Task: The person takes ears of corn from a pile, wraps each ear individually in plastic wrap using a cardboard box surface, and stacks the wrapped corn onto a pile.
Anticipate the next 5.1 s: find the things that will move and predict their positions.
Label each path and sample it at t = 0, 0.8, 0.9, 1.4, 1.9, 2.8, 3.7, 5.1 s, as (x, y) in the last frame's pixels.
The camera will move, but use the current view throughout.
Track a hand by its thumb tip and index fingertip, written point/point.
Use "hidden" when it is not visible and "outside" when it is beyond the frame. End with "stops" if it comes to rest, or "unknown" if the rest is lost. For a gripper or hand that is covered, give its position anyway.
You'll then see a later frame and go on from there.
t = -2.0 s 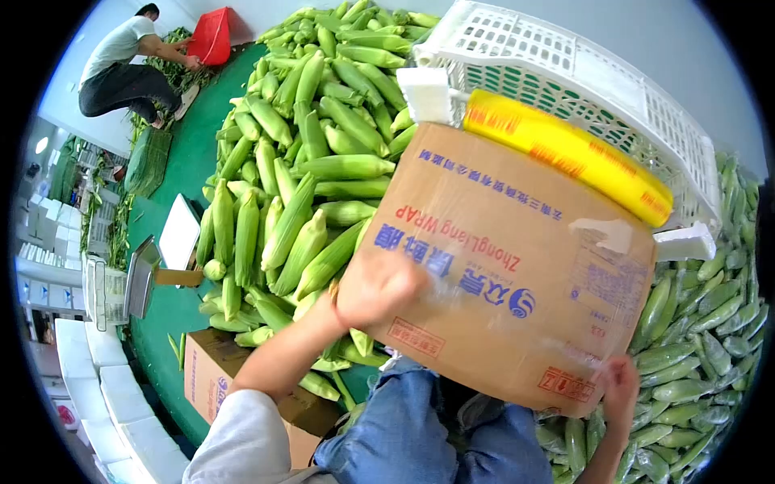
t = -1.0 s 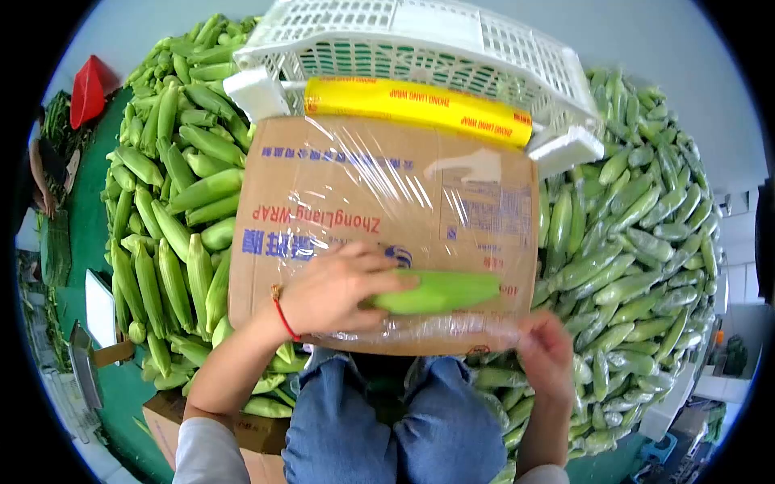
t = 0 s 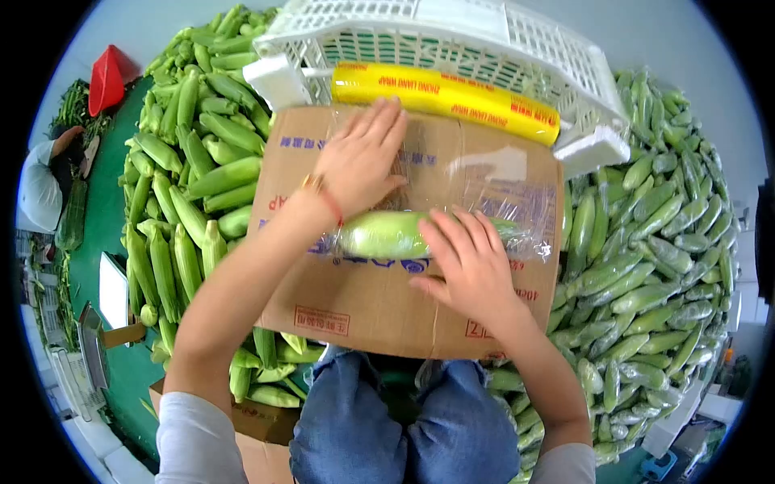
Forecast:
green ear of corn: (412, 235) (434, 297) (421, 298) (493, 322) hidden hidden hidden hidden
green ear of corn: (228, 278) (228, 278) (228, 278) hidden hidden (216, 254) (406, 251) (402, 222)
left hand: (407, 181)/(405, 118) (427, 243)/(438, 179) (390, 221)/(402, 196) (380, 299)/(415, 313) (435, 328)/(456, 279) (218, 270)/(201, 262) (376, 323)/(371, 291) (416, 198)/(430, 141)
right hand: (419, 277)/(431, 231) (467, 281)/(387, 324) (457, 286)/(371, 320) (570, 227)/(553, 206) (647, 301)/(657, 286) (502, 325)/(502, 325) (458, 256)/(472, 235) (432, 257)/(440, 210)

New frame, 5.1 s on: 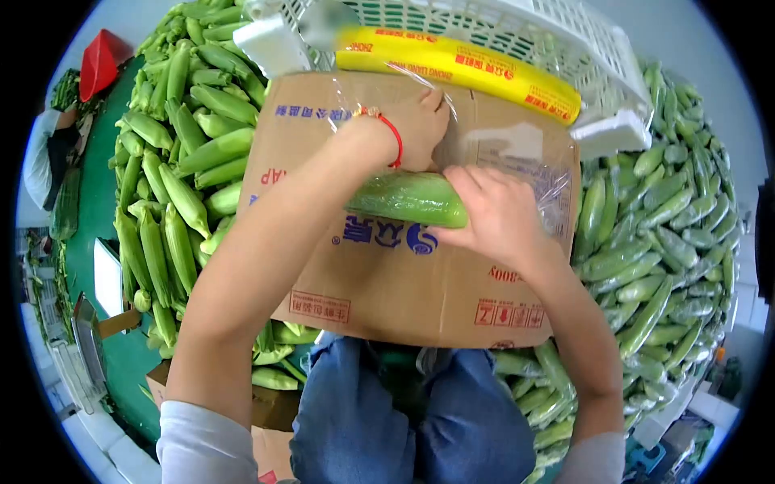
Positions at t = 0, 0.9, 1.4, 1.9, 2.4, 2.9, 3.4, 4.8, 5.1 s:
green ear of corn: (409, 198) (432, 264) (503, 261) hidden hidden hidden hidden hidden hidden
green ear of corn: (225, 248) (225, 248) (225, 248) (225, 248) (225, 248) (235, 236) (440, 273) (423, 222) (422, 266)
left hand: (425, 172)/(442, 111) (332, 185)/(349, 178) (453, 329)/(434, 271) (360, 279)/(372, 223) (312, 172)/(308, 166) (234, 263)/(212, 241) (386, 306)/(422, 269) (425, 191)/(410, 180) (410, 269)/(410, 214)
right hand: (444, 239)/(454, 186) (501, 284)/(477, 262) (542, 300)/(583, 215) (670, 326)/(675, 326) (545, 225)/(543, 224) (512, 314)/(511, 314) (512, 325)/(509, 321) (429, 259)/(449, 216) (428, 284)/(442, 237)

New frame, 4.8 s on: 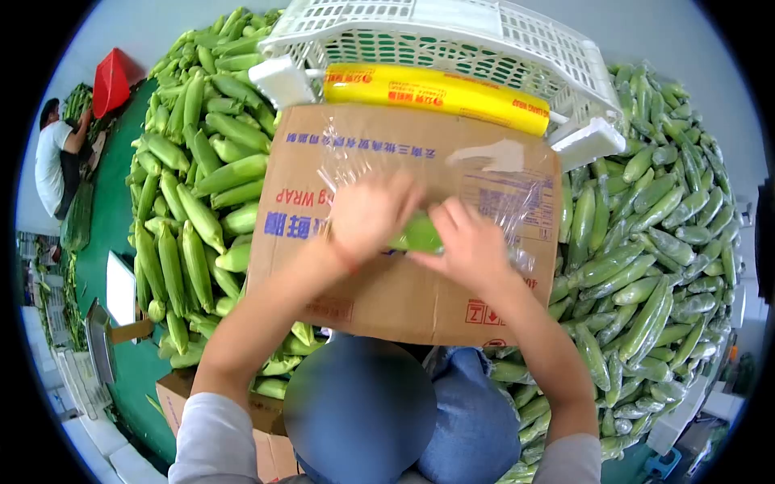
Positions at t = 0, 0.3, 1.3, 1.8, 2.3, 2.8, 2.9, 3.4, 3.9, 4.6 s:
green ear of corn: (414, 232) (413, 268) (400, 270) (494, 309) (405, 258) (466, 306) (494, 286) hidden hidden hidden
left hand: (412, 204)/(400, 195) (402, 270)/(400, 223) (409, 221)/(422, 143) (457, 255)/(476, 209) (373, 195)/(374, 166) (399, 309)/(425, 293) (458, 338)/(449, 268) (399, 291)/(416, 247) (313, 259)/(309, 256) (198, 217)/(198, 214)
right hand: (419, 263)/(435, 225) (419, 285)/(428, 242) (416, 300)/(426, 260) (488, 320)/(481, 299) (430, 319)/(421, 264) (563, 233)/(577, 188) (558, 240)/(574, 196) (680, 321)/(672, 303) (528, 281)/(528, 283) (501, 321)/(500, 320)

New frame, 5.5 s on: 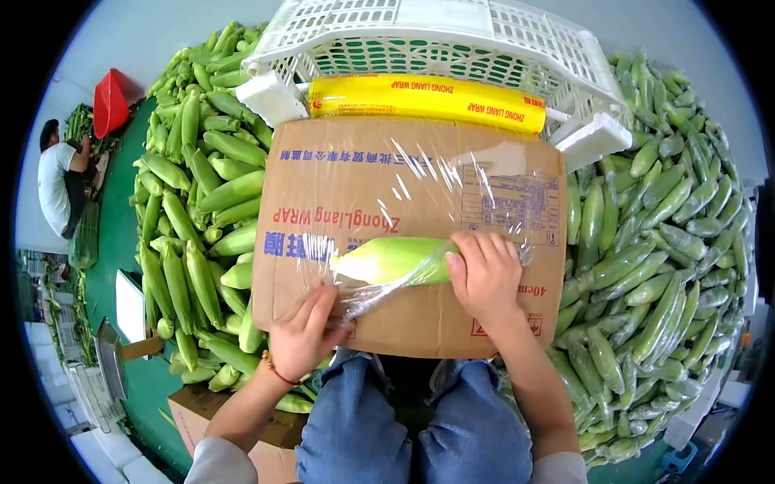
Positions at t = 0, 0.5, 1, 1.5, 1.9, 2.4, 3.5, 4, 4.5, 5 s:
green ear of corn: (400, 261) (421, 305) (418, 286) (391, 246) (465, 303) (398, 276) (663, 322) hidden hidden hidden
left hand: (347, 319)/(332, 283) (411, 320)/(403, 268) (405, 288)/(393, 265) (399, 197)/(406, 142) (402, 221)/(409, 180) (329, 195)/(351, 198) (402, 307)/(417, 263) (342, 202)/(345, 189) (246, 306)/(235, 298) (192, 312)/(204, 281)
right hand: (446, 256)/(458, 241) (440, 275)/(458, 281) (432, 312)/(429, 263) (416, 275)/(417, 222) (469, 366)/(471, 306) (423, 336)/(431, 280) (686, 323)/(671, 305) (511, 246)/(513, 232) (511, 336)/(510, 338) (507, 333)/(505, 334)

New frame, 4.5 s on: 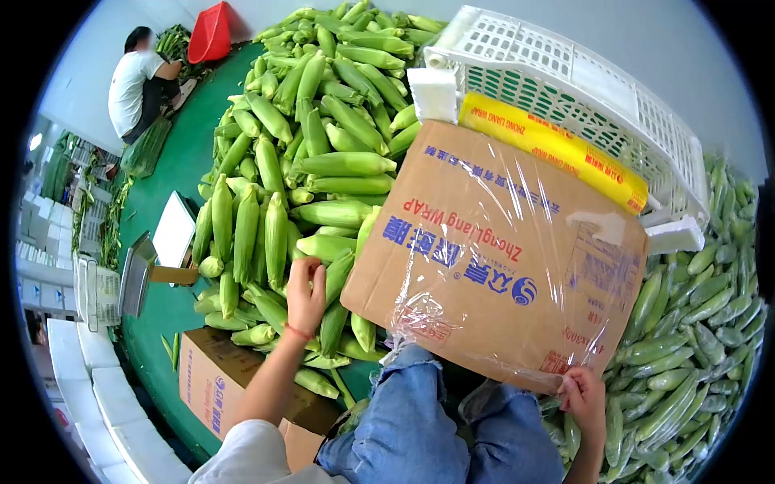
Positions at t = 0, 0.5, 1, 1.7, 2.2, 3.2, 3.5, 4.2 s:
green ear of corn: hidden (292, 237) (547, 318) (525, 326) (524, 298) (575, 337) (543, 319) (578, 334)
left hand: (330, 280)/(322, 269) (289, 270)/(305, 242) (514, 331)/(540, 286) (506, 327)/(510, 296) (517, 289)/(519, 260) (569, 295)/(587, 236) (544, 236)/(554, 219) (510, 376)/(531, 316)
right hand: (568, 381)/(565, 383) (566, 378)/(563, 378) (587, 359)/(592, 341) (542, 301)/(550, 309) (516, 326)/(535, 282) (575, 366)/(559, 345) (567, 318)/(507, 316) (621, 304)/(638, 283)

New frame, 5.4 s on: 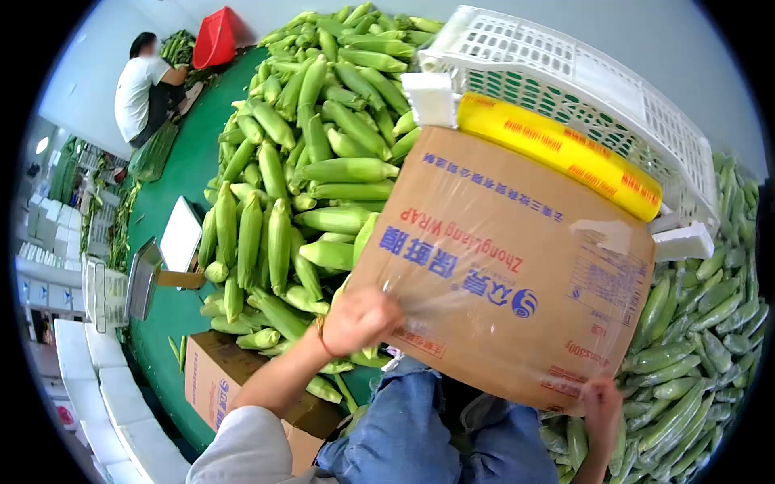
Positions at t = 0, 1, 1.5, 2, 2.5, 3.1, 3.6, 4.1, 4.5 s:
green ear of corn: hidden (542, 341) (522, 303) (547, 303) (531, 287) (557, 361) (516, 316) (580, 385) (628, 396)
left hand: (398, 308)/(395, 308) (507, 353)/(537, 328) (506, 259)/(498, 253) (540, 270)/(544, 229) (527, 259)/(534, 207) (557, 284)/(570, 234) (479, 235)/(488, 235) (531, 382)/(539, 357) (556, 397)/(581, 347)
right hand: (590, 385)/(590, 386) (584, 392)/(594, 373) (542, 310)/(561, 301) (533, 329)/(561, 296) (525, 315)/(547, 279) (546, 408)/(550, 372) (536, 356)/(525, 331) (650, 358)/(648, 298) (667, 394)/(656, 370)

